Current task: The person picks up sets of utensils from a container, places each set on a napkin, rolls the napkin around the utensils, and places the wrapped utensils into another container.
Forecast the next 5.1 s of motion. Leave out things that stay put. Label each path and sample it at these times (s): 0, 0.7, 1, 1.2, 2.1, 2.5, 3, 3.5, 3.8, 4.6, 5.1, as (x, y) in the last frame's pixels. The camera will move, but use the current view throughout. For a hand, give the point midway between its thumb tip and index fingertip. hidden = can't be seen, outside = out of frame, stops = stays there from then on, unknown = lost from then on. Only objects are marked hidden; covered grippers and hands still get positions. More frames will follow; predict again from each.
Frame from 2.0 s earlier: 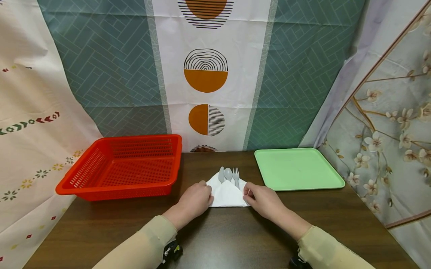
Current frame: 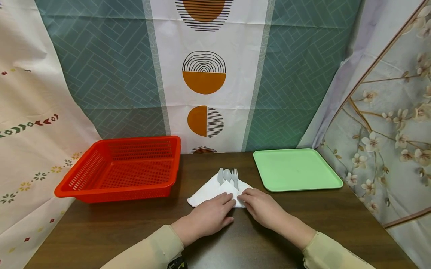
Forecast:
right hand: (240, 202) (249, 208) (252, 209) (253, 210) (256, 204) (258, 196) (255, 201) (254, 202) (254, 204) (255, 202) (251, 204)

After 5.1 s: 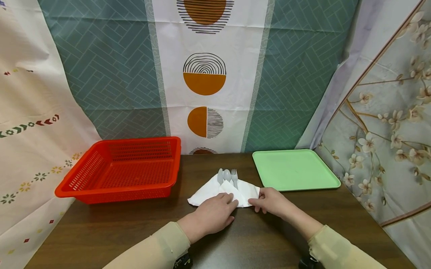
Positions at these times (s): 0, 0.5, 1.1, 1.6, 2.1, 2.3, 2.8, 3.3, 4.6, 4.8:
left hand: (233, 212) (233, 212) (233, 212) (233, 211) (232, 211) (231, 210) (226, 210) (227, 207) (223, 214) (223, 215)
right hand: (251, 204) (247, 203) (242, 201) (238, 200) (237, 200) (237, 201) (233, 200) (235, 205) (234, 204) (235, 201)

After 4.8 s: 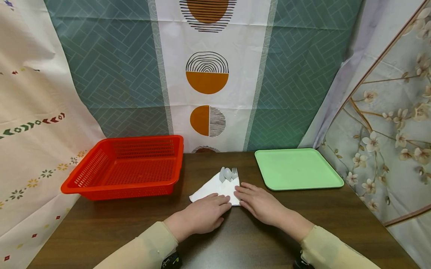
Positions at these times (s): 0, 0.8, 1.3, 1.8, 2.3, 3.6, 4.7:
left hand: (225, 213) (225, 212) (221, 211) (210, 201) (198, 199) (199, 200) (206, 200)

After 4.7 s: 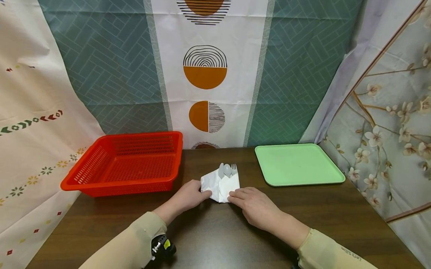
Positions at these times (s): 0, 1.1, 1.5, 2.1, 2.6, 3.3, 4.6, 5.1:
white paper napkin: (222, 188) (229, 186) stops
left hand: (205, 197) (221, 187) (223, 195) (221, 193) (227, 193) (228, 199) (228, 200) (227, 202)

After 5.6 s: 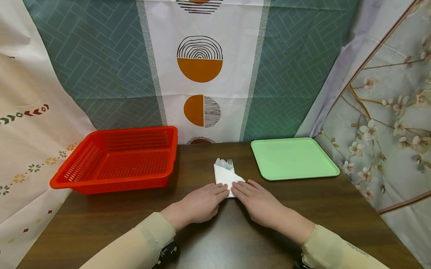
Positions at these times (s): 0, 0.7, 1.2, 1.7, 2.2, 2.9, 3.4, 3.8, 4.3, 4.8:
left hand: (222, 199) (219, 204) (220, 193) (214, 186) (215, 190) (217, 191) (219, 194) (220, 193) (223, 191) (221, 186)

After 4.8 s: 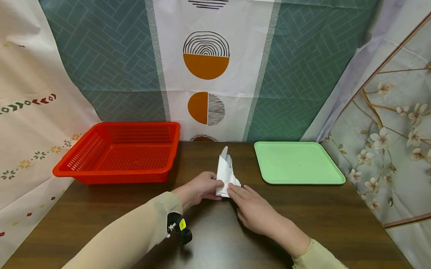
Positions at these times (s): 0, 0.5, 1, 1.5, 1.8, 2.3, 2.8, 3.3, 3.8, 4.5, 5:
white paper napkin: (226, 177) (225, 168) (221, 163) (219, 161) (219, 162) (220, 163) (220, 163) (221, 163) (220, 163) (224, 167) (225, 169)
plastic knife, spoon and fork set: (226, 157) (226, 150) (221, 144) (219, 141) (218, 141) (219, 142) (220, 142) (220, 142) (218, 141) (227, 147) (229, 147)
left hand: (221, 186) (224, 176) (222, 170) (222, 168) (221, 168) (223, 168) (223, 169) (223, 168) (221, 167) (225, 171) (226, 172)
right hand: (231, 201) (232, 190) (228, 185) (227, 177) (228, 173) (231, 171) (232, 170) (230, 171) (229, 171) (230, 169) (230, 167)

